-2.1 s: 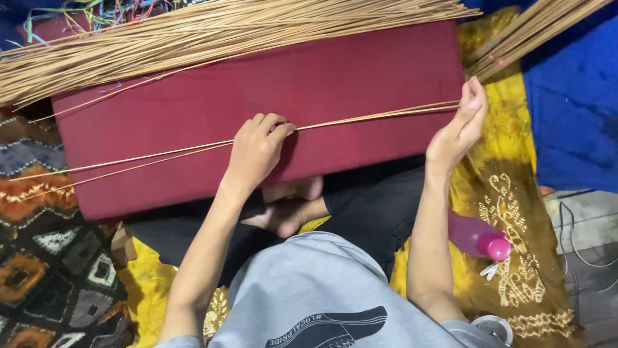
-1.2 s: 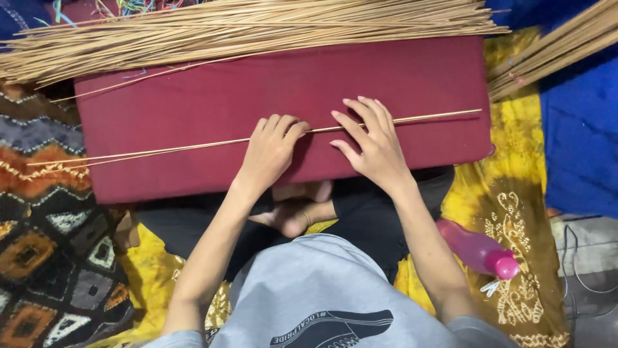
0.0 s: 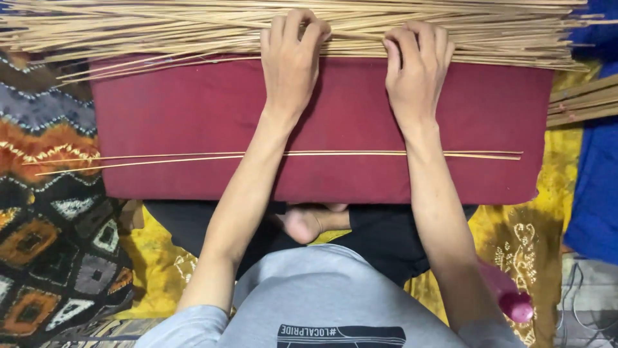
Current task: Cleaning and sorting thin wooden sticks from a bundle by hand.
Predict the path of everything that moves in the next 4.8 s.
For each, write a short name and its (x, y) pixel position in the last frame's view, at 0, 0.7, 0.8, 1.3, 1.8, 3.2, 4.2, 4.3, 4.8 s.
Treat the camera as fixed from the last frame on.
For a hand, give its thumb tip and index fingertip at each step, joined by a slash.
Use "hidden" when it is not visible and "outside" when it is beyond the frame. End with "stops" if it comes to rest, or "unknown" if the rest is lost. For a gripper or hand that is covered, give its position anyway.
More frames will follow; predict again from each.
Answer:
single thin wooden stick: hidden hidden (243, 46) (213, 153) (163, 157) (174, 164) (258, 160) (295, 147) (352, 155)
left hand: (327, 30)/(324, 26) (336, 45)/(335, 38) (328, 56)/(329, 49) (321, 152)/(329, 148) (323, 159)/(329, 156) (329, 153)/(336, 151) (323, 163)/(332, 157) (305, 150)/(314, 147) (295, 155)/(302, 156)
right hand: (384, 39)/(388, 34) (396, 52)/(393, 48) (403, 71)/(396, 62) (362, 150)/(351, 147) (364, 158)/(359, 156) (354, 156)/(353, 146) (360, 162)/(347, 157) (386, 154)/(373, 147) (351, 160)/(341, 153)

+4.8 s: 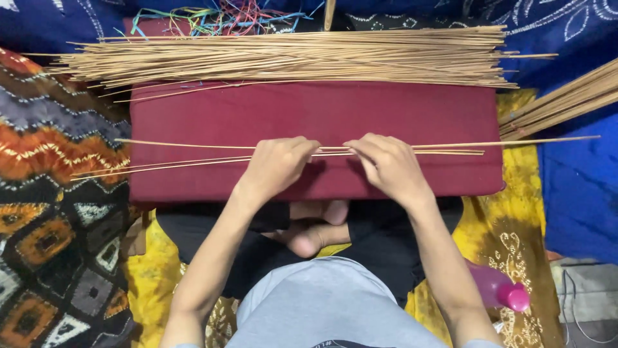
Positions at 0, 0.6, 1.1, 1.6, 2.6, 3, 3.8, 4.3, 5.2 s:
single thin wooden stick: (357, 148) (438, 145) (474, 154) (485, 153) (409, 154) (381, 135) (317, 140) (263, 143) (186, 155)
left hand: (308, 151)/(314, 151) (306, 149)/(311, 148) (295, 145)/(302, 144) (288, 150)/(298, 148) (282, 143)/(302, 146) (279, 138)/(297, 139) (284, 135)/(302, 137) (296, 141)/(312, 140) (300, 142)/(319, 142)
right hand: (357, 152)/(348, 147) (354, 149)/(348, 147) (340, 152)/(335, 149) (320, 158)/(312, 155) (309, 154)/(301, 153) (321, 144)/(314, 142) (323, 144)/(320, 140) stops

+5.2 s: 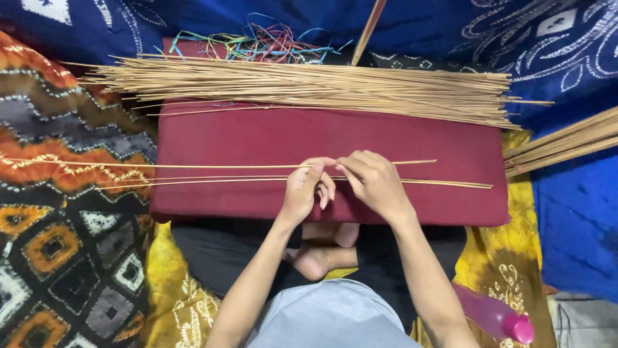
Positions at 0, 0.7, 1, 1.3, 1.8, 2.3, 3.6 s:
pair of thin wooden sticks: (296, 178) (296, 178) (296, 178) (296, 178) (296, 178) (296, 178) (314, 175)
single thin wooden stick: (210, 166) (144, 157) (131, 147) (138, 151) (150, 151) (192, 156) (300, 176)
left hand: (317, 162)/(334, 163) (310, 160)/(326, 156) (331, 174)/(340, 167) (335, 161)/(340, 157) (332, 161)/(336, 159) (337, 159)/(342, 156) (367, 178)/(377, 178)
right hand: (340, 168)/(337, 165) (350, 168)/(346, 166) (359, 162)/(354, 159) (364, 154)/(359, 155) (361, 161)/(363, 153) (394, 157)/(391, 154) (423, 184)/(425, 180)

